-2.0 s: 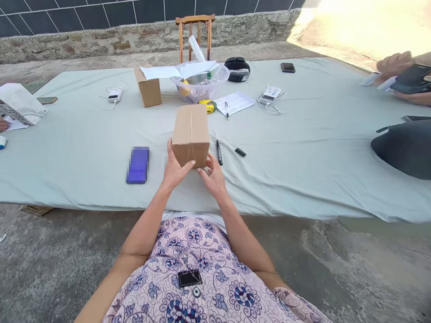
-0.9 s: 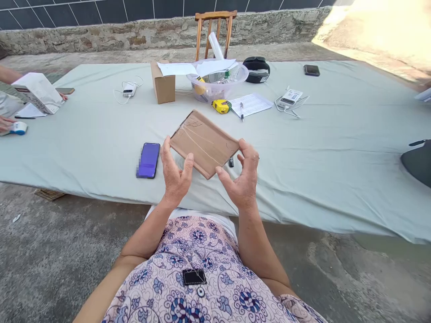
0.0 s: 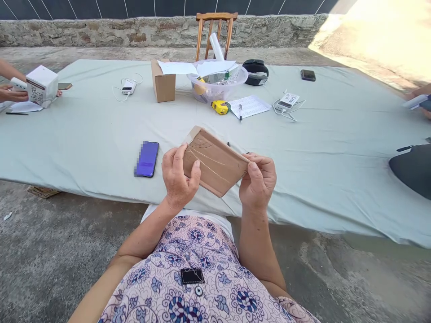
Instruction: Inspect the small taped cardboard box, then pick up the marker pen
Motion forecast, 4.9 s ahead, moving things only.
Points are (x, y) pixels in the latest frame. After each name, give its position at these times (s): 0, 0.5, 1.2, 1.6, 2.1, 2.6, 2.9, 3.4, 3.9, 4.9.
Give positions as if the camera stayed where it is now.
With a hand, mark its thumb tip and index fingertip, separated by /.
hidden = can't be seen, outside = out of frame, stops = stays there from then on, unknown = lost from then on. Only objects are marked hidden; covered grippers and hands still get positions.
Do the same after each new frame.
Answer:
small taped cardboard box: (213, 162) (212, 155) (211, 158) (208, 153) (204, 151) (201, 132) (195, 137) (214, 140) (230, 153) (228, 149)
left hand: (196, 162)/(187, 144) (194, 158)/(182, 140) (196, 158)/(182, 142) (202, 164)/(191, 146) (201, 162)/(189, 151) (204, 167)/(198, 153) (213, 172)/(212, 161) (211, 178)/(210, 160) (202, 191)/(208, 168) (191, 170)/(177, 144)
right hand: (249, 163)/(248, 162) (228, 169)/(244, 145) (222, 166)/(239, 141) (219, 160)/(234, 153) (216, 161)/(228, 155) (224, 161)/(235, 150) (217, 163)/(225, 153) (213, 174)/(239, 143) (242, 150)/(270, 126) (264, 154)/(273, 145)

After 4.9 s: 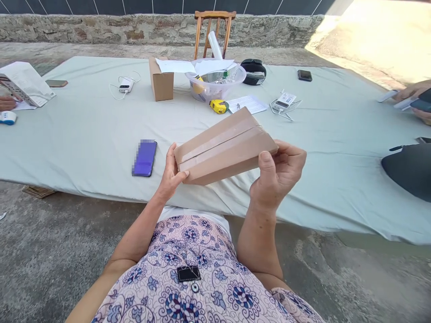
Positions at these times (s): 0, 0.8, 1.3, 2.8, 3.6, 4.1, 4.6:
small taped cardboard box: (226, 148) (217, 154) (208, 148) (207, 155) (228, 160) (215, 170) (199, 154)
left hand: (189, 169)/(175, 143) (192, 163)/(170, 155) (196, 167)/(172, 154) (206, 178)/(194, 150) (205, 184)/(188, 144) (186, 159)/(196, 153) (169, 149)/(187, 152)
right hand: (261, 153)/(271, 145) (230, 171)/(256, 152) (217, 162)/(245, 146) (229, 168)/(227, 157) (277, 170)/(271, 150) (245, 170)/(252, 148) (232, 179)/(228, 157)

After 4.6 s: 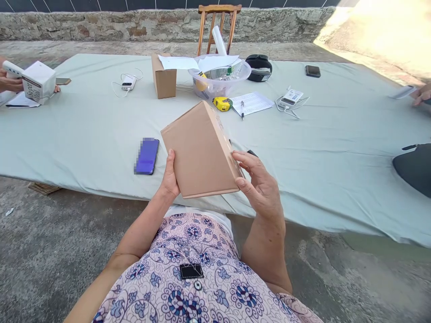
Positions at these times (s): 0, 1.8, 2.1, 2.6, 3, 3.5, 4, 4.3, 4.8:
small taped cardboard box: (201, 152) (223, 184) (225, 186) (212, 152) (211, 144) (218, 146) (210, 144) (211, 142) (216, 143)
left hand: (171, 147)/(189, 150) (187, 158)/(208, 164) (190, 159)/(211, 169) (164, 149)/(187, 149) (167, 168)/(186, 145) (202, 171)/(179, 146) (201, 172)/(196, 150) (202, 170)/(197, 150) (208, 177)/(203, 150)
right hand: (235, 177)/(232, 155) (265, 186)/(272, 142) (269, 177)/(269, 147) (262, 154)/(264, 148) (264, 155)/(266, 151) (256, 159)/(262, 153) (248, 163)/(259, 152) (241, 166)/(262, 147) (245, 168)/(274, 148)

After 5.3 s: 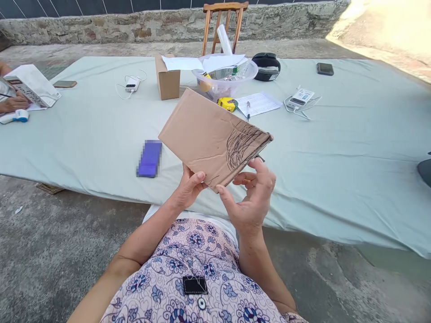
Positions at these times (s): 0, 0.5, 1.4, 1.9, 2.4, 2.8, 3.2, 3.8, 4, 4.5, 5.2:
small taped cardboard box: (211, 139) (216, 147) (228, 160) (222, 158) (255, 161) (256, 160) (244, 151) (238, 154) (240, 156) (245, 164) (236, 165)
left hand: (205, 172)/(199, 151) (202, 177)/(201, 154) (184, 162)/(208, 167) (175, 157)/(208, 161) (181, 175)/(187, 143) (224, 199)/(193, 149) (218, 192)/(183, 154) (217, 190)/(181, 155) (216, 191)/(182, 156) (213, 200)/(188, 154) (200, 186)/(192, 150)
right hand: (217, 184)/(255, 158) (245, 176)/(282, 158) (273, 186)/(277, 166) (230, 193)/(265, 157) (275, 204)/(308, 163) (298, 184)/(300, 154) (233, 202)/(320, 146) (233, 196)/(304, 147) (253, 184)/(295, 150) (305, 179)/(294, 174) (272, 172)/(279, 165)

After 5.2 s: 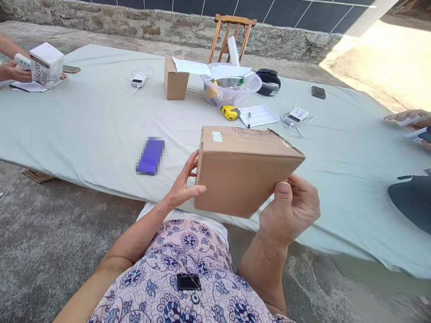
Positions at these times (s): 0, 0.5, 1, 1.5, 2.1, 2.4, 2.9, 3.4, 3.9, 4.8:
small taped cardboard box: (242, 170) (215, 159) (212, 156) (224, 155) (219, 155) (222, 163) (225, 166) (214, 153) (217, 151) (208, 157)
left hand: (205, 187)/(199, 151) (185, 160)/(193, 152) (183, 156)/(195, 157) (205, 171)/(195, 153) (199, 166)/(197, 154) (194, 163)/(201, 163) (188, 159)/(203, 165) unknown
right hand: (277, 179)/(284, 173) (247, 178)/(249, 171) (249, 181)/(247, 169) (224, 185)/(279, 157) (226, 179)/(269, 154) (263, 175)/(257, 170) (262, 176)/(262, 159) (203, 194)/(246, 151) (204, 187)/(241, 152) (236, 196)/(293, 151)

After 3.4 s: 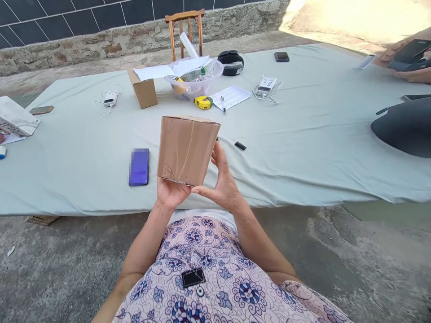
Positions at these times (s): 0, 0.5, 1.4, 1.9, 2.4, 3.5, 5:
small taped cardboard box: (187, 151) (191, 147) (190, 155) (195, 161) (192, 149) (172, 144) (203, 156)
right hand: (190, 191)/(215, 140) (190, 184)/(211, 142) (213, 184)/(249, 128) (243, 149)/(243, 131) (245, 142)/(234, 145) (197, 176)/(208, 144) (257, 154)/(239, 142)

